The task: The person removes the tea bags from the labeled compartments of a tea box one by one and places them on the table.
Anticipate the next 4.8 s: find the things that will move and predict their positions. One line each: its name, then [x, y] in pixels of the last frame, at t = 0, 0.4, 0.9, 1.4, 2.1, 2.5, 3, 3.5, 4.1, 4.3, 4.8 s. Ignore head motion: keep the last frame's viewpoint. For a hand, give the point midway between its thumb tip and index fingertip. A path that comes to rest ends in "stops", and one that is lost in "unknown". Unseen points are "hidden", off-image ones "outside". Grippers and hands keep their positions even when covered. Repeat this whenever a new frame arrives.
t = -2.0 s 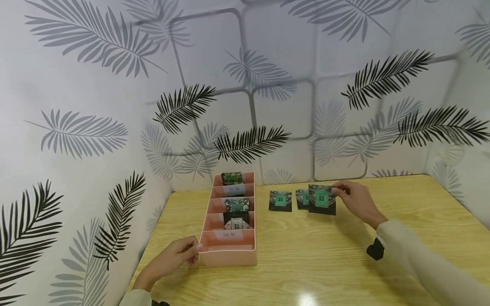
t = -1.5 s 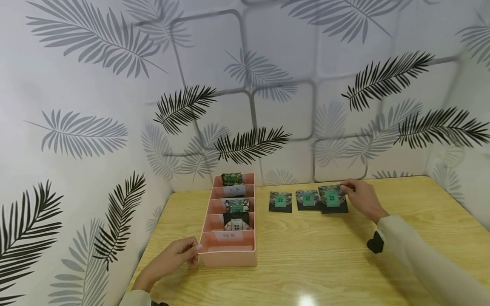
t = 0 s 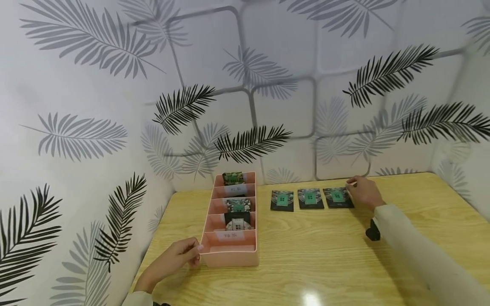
right hand: [340, 181] [330, 180] [310, 183] [292, 189] [272, 198] [260, 203] [249, 208] [246, 210] [244, 218] [243, 218] [243, 214]

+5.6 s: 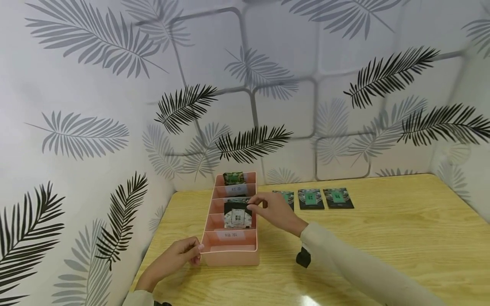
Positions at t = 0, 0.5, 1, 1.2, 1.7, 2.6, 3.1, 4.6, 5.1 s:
black and white tea bag: [238, 215] [245, 208] [256, 200] [260, 201] [272, 200] [298, 197] [316, 197] [370, 195] [371, 195]
right hand: [249, 202] [258, 196] [267, 189] [269, 189] [281, 188] [305, 184] [322, 183] [373, 181] [370, 178]

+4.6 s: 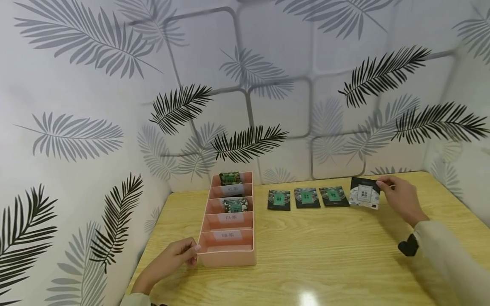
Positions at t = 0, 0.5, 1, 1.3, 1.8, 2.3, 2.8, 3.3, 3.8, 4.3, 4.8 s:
right hand: [368, 179] [365, 177] [365, 180] [363, 180] [363, 179] [349, 177] [336, 177] [326, 178] [315, 180] [305, 182] [293, 183]

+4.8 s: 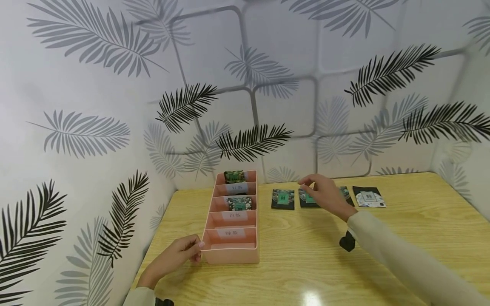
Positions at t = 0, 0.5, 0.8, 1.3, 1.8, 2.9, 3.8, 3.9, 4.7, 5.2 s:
right hand: [297, 183] [280, 186] [270, 190] [256, 195] [247, 199] [246, 199] [238, 196] [238, 195] [245, 187] [250, 181]

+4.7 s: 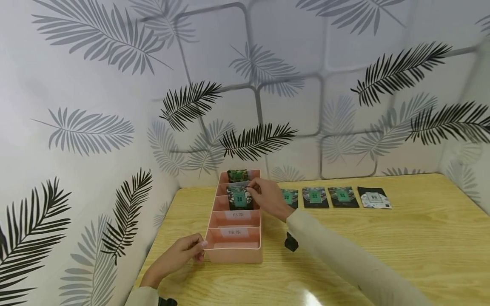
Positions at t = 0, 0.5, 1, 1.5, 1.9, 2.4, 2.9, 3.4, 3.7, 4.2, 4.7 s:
floral tea bag with teal label: [240, 196] [244, 193] [251, 189] [262, 189] [270, 192] [278, 201] [280, 212] [286, 222] [287, 225] stops
right hand: [248, 186] [254, 181] [260, 177] [271, 177] [279, 180] [286, 189] [288, 198] [292, 206] [294, 208] stops

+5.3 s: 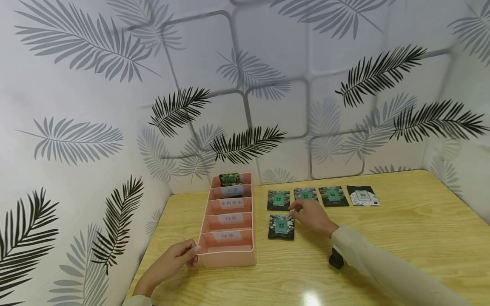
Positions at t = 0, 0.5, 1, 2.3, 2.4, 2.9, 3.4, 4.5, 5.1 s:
right hand: [288, 207] [284, 203] [277, 201] [247, 196] [246, 195] [241, 192] [239, 191] [239, 190] [240, 186]

